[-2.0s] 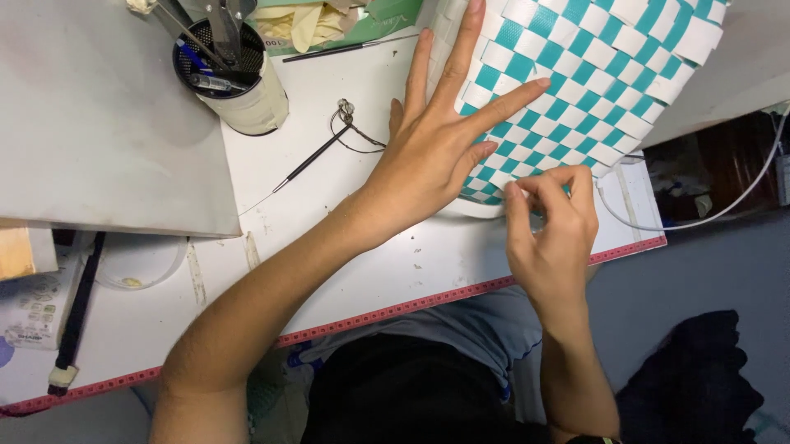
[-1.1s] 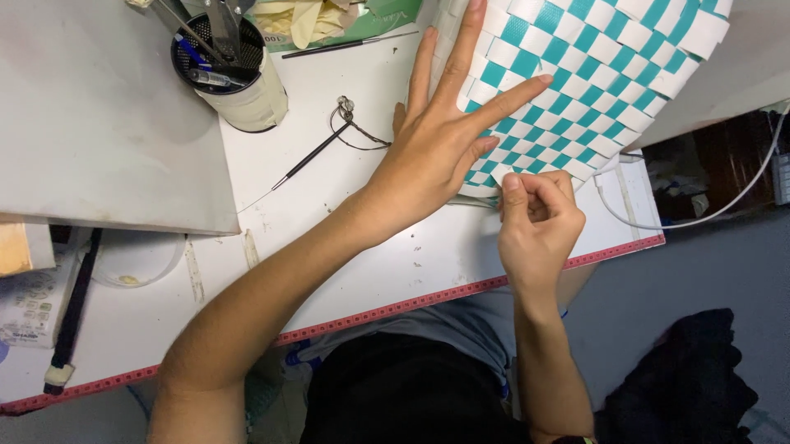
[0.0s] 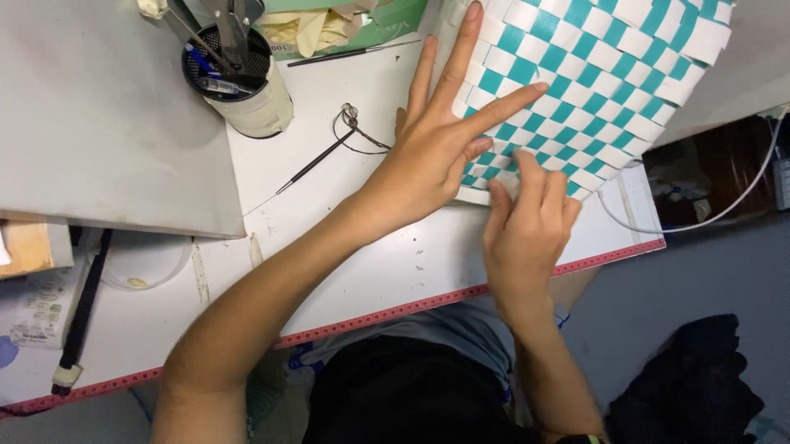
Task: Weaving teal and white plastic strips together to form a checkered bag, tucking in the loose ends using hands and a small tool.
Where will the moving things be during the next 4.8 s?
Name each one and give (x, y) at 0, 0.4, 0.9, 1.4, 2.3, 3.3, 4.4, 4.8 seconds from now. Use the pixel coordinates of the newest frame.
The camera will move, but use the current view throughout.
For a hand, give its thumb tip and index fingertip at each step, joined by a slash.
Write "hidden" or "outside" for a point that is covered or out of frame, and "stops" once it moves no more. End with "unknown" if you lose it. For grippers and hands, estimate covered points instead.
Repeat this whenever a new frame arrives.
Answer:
left hand: (482, 121)/(541, 84) (466, 132)/(540, 87) (483, 135)/(525, 87) (483, 132)/(522, 83) (480, 141)/(520, 89) (473, 135)/(517, 82) (456, 126)/(511, 79) (461, 104)/(507, 76)
right hand: (499, 177)/(516, 155) (484, 175)/(487, 168) (465, 164)/(470, 177) (458, 184)/(461, 163) (484, 194)/(490, 206) (482, 162)/(489, 177) (477, 162)/(497, 162) (468, 162)/(460, 152)

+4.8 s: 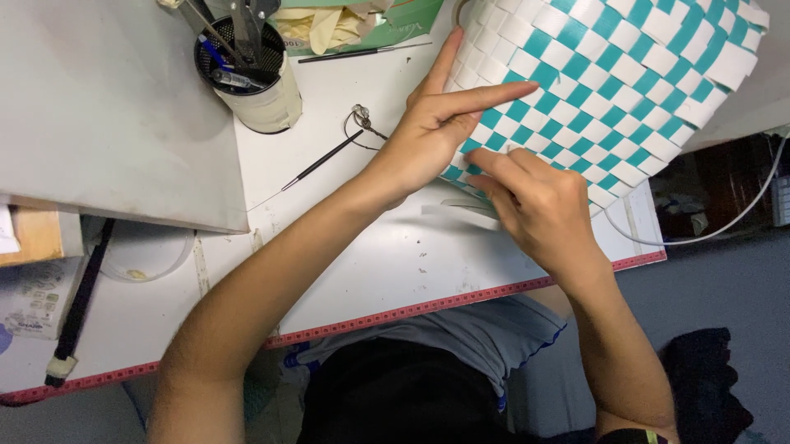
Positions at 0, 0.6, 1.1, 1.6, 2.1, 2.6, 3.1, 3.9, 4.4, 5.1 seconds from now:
teal and white checkered woven bag: (590, 91) (591, 89) (588, 91) (583, 92) (582, 95) (575, 89) (571, 90) (571, 96) (566, 96) (582, 101)
left hand: (474, 112)/(522, 86) (471, 115)/(524, 92) (470, 113)/(516, 78) (475, 116)/(520, 88) (473, 123)/(519, 92) (475, 125)/(516, 85) (474, 124)/(515, 84) (474, 131)/(516, 90) (475, 119)/(512, 90) (482, 108)/(459, 42)
right hand: (477, 169)/(471, 160) (509, 149)/(479, 164) (469, 145)/(461, 162) (473, 160)/(469, 162) (466, 163)/(474, 174) (468, 169)/(479, 181) (459, 167)/(476, 173) (468, 172)/(480, 181) (464, 166)/(489, 154) (600, 177)/(692, 171)

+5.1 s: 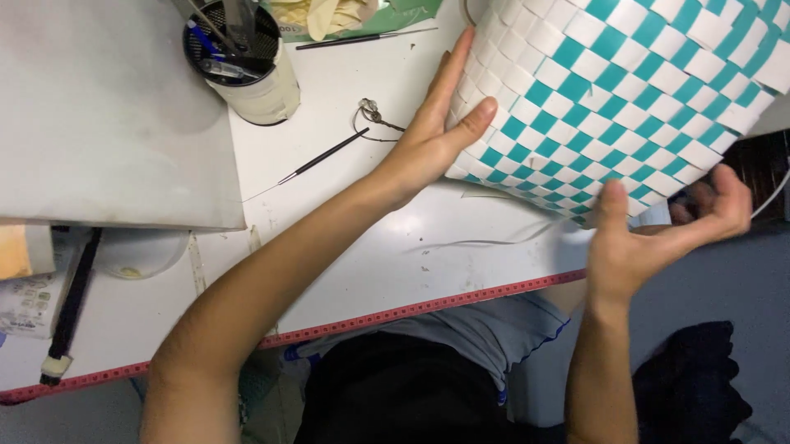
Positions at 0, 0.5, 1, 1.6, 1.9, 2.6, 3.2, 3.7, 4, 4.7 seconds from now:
teal and white checkered woven bag: (602, 96) (607, 104) (601, 110) (603, 110) (604, 110) (606, 109) (623, 103) (623, 103) (628, 100) (518, 122)
white plastic strip: (494, 242) (494, 242) (494, 242) (494, 242) (494, 242) (494, 242) (494, 242) (600, 221) (602, 211) (624, 256)
left hand: (493, 102)/(469, 28) (518, 161)/(484, 16) (507, 143)/(485, 8) (498, 134)/(478, 11) (493, 132)/(475, 16) (495, 131)/(479, 17) (501, 134)/(484, 17) (514, 128)/(486, 17) (521, 124)/(484, 19) (513, 247)/(567, 150)
right hand: (617, 178)/(719, 174) (596, 209)/(591, 220) (595, 204)/(596, 217) (597, 215)/(594, 222) (597, 217)/(598, 225) (620, 204)/(616, 223) (504, 250)/(523, 228) (610, 233)/(594, 229) (604, 220)/(584, 222) (650, 225)/(622, 228)

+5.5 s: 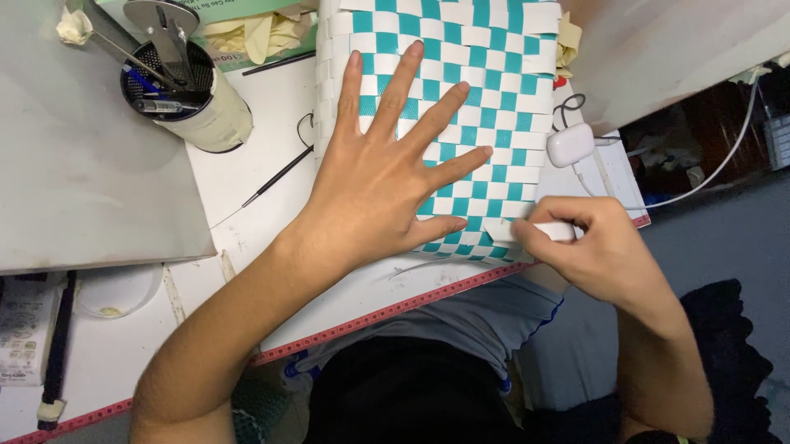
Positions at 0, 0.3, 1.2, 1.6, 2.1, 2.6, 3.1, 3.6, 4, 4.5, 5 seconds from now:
teal and white checkered woven bag: (437, 126) (437, 127) (437, 127) (440, 125) (441, 126) (443, 122) (446, 122) (448, 122) (451, 121) (458, 117) (463, 115)
white plastic strip: (533, 231) (534, 226) (485, 213) (515, 220) (515, 218) (495, 223) (465, 223) (437, 232) (433, 233) (420, 223) (408, 232)
left hand: (469, 228)/(489, 150) (470, 229)/(491, 151) (440, 170)/(470, 149) (452, 167)/(478, 139) (435, 164)/(470, 147) (427, 159)/(470, 141) (420, 156)/(473, 136) (414, 156)/(478, 139) (417, 152)/(481, 146) (422, 128)/(462, 127) (422, 137)/(475, 146)
right hand: (520, 221)/(532, 251) (511, 221)/(520, 244) (475, 208)/(487, 231) (533, 210)/(541, 211) (491, 202)/(501, 215) (494, 204)/(466, 205) (439, 232)/(442, 229) (390, 274)/(391, 266) (397, 249)/(405, 244) (411, 234)/(405, 211) (407, 244)/(399, 224)

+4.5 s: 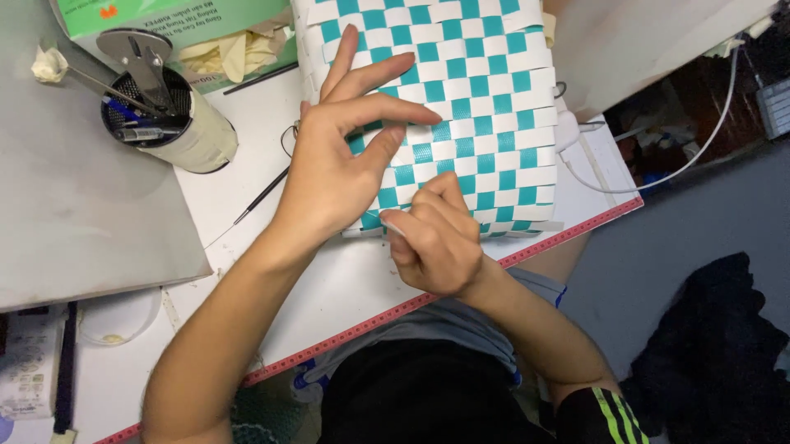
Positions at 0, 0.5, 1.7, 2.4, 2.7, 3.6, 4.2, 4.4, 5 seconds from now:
white plastic strip: (393, 224) (381, 235) (406, 220) (406, 220) (406, 220) (423, 196) (425, 195) (422, 193) (483, 256)
left hand: (396, 130)/(433, 125) (397, 138)/(448, 143) (449, 154)/(457, 145) (441, 150)/(457, 151) (396, 196)/(439, 191) (403, 204)/(406, 211) (389, 198)/(392, 210) (400, 205)/(397, 207) (461, 175)/(479, 128)
right hand: (392, 235)/(385, 213) (389, 246)/(379, 226) (545, 176)/(550, 217) (524, 197)/(531, 232) (523, 197)/(557, 238) (518, 178)/(492, 170) (514, 179)/(491, 185) (513, 179)/(499, 162) (487, 239)/(463, 258)

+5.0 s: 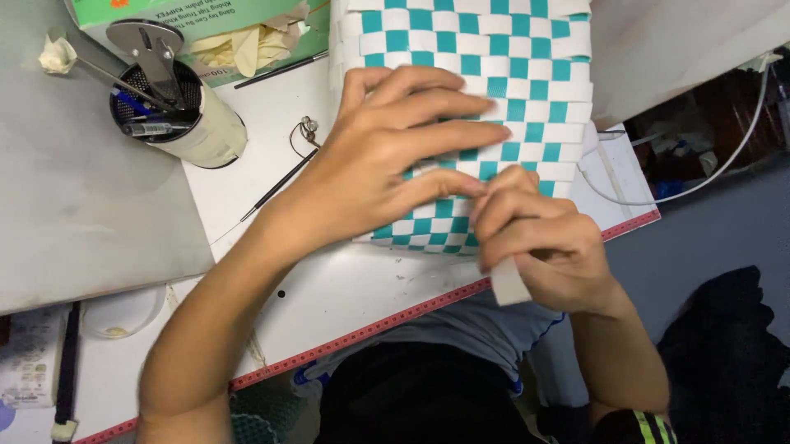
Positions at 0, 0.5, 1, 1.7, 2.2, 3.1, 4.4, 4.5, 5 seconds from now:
teal and white checkered woven bag: (462, 121) (456, 131) (457, 129) (449, 128) (444, 128) stops
white plastic strip: (506, 279) (514, 225) (516, 226) (493, 214) (489, 212) (484, 206) (498, 204) (497, 206) (474, 218)
left hand: (481, 186)/(503, 138) (473, 185)/(481, 158) (477, 182)/(483, 157) (472, 150)/(480, 155) (460, 147)/(472, 151) (456, 143)/(471, 149) (459, 145)/(468, 151) (460, 146)/(466, 152) (446, 142)/(467, 151)
right hand: (507, 256)/(479, 272) (513, 218)/(536, 239) (503, 217)/(522, 237) (491, 204)/(495, 222) (492, 203)/(510, 222) (488, 191)/(490, 217) (484, 189)/(488, 201) (483, 190)/(488, 201) (507, 207)/(488, 216)

